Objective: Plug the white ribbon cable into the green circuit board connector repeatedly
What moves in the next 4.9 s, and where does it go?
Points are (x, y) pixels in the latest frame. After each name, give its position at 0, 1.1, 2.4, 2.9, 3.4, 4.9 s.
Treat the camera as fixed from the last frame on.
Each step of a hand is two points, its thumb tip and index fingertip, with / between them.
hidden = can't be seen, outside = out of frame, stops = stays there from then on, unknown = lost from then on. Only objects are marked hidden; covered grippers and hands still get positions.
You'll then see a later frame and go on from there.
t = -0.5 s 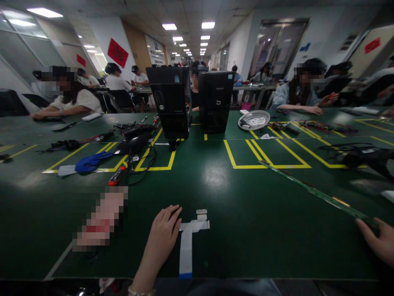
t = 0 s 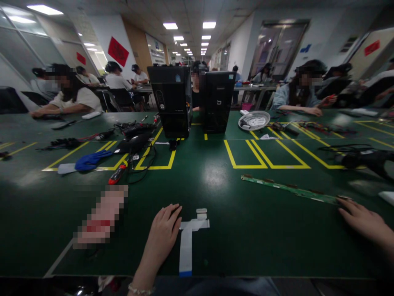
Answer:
white ribbon cable with blue tip: (188, 235) (188, 235) (200, 224) (205, 214) (205, 211) (205, 210)
left hand: (179, 218)/(182, 208) (179, 218)/(182, 208) (199, 233)/(204, 221) (215, 225)/(216, 209) (218, 220)/(218, 205) (221, 221)/(218, 205)

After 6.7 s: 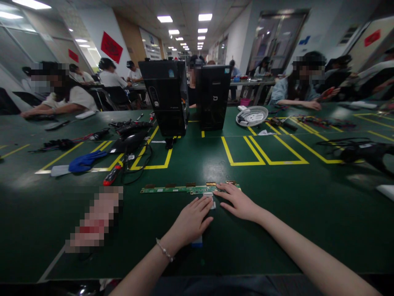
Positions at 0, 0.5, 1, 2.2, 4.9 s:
left hand: (213, 218)/(215, 202) (210, 216)/(215, 202) (216, 221)/(215, 202) (194, 202)/(202, 194) (171, 218)/(173, 207)

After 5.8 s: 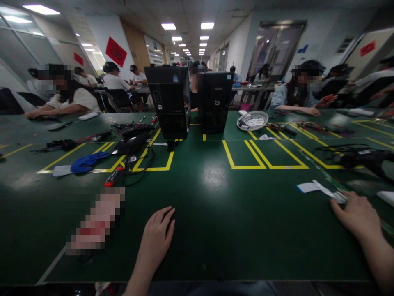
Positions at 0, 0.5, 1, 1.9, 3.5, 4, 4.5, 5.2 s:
long green circuit board: (329, 178) (329, 178) (329, 178) (329, 178) hidden (285, 191) (245, 183) (196, 186)
white ribbon cable with blue tip: hidden (308, 206) (221, 217) (199, 213) (191, 216) stops
left hand: (172, 220)/(175, 209) (172, 220)/(175, 209) (172, 220)/(175, 209) (196, 220)/(200, 205) (199, 224)/(203, 211) (199, 225)/(202, 211) (200, 227)/(203, 213) (201, 228)/(204, 214)

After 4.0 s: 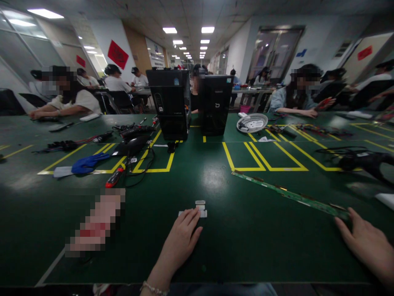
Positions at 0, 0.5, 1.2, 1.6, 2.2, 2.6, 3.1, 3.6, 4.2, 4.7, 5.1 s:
long green circuit board: (284, 193) (245, 185) (196, 188) (194, 187) (190, 195) stops
white ribbon cable with blue tip: (191, 217) (192, 217) (194, 217) (194, 218) (202, 218) (202, 225) (200, 226) (199, 224) stops
left hand: (199, 226)/(202, 212) (200, 229)/(203, 215) (201, 230)/(204, 216) (200, 229)/(204, 216) (213, 235)/(213, 217) (216, 229)/(216, 212) (214, 225)/(215, 211) (212, 223)/(214, 209) stops
right hand: (335, 217)/(348, 211) (280, 197)/(283, 187) (231, 205)/(232, 188) (228, 200)/(221, 191) (222, 214)/(215, 197) stops

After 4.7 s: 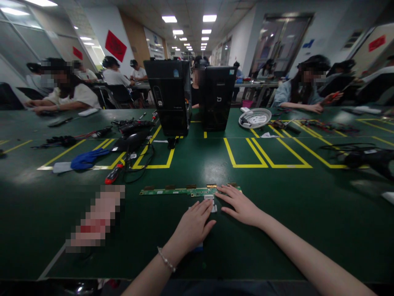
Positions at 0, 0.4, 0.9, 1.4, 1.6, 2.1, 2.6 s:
left hand: (214, 221)/(215, 204) (216, 221)/(215, 204) (210, 216)/(216, 205) (208, 215)/(215, 202) (197, 204)/(204, 191) (174, 220)/(178, 208) (174, 217)/(179, 207)

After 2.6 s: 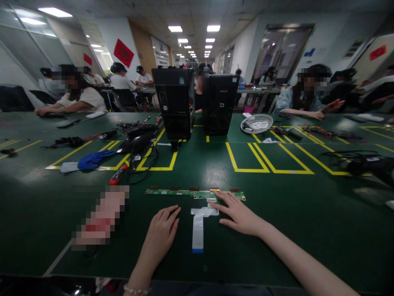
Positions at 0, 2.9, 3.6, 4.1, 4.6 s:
white ribbon cable with blue tip: hidden hidden (259, 213) (190, 231) (194, 221)
left hand: (176, 219)/(181, 209) (176, 219)/(181, 208) (176, 219)/(181, 209) (179, 221)/(185, 211) (197, 228)/(205, 216)

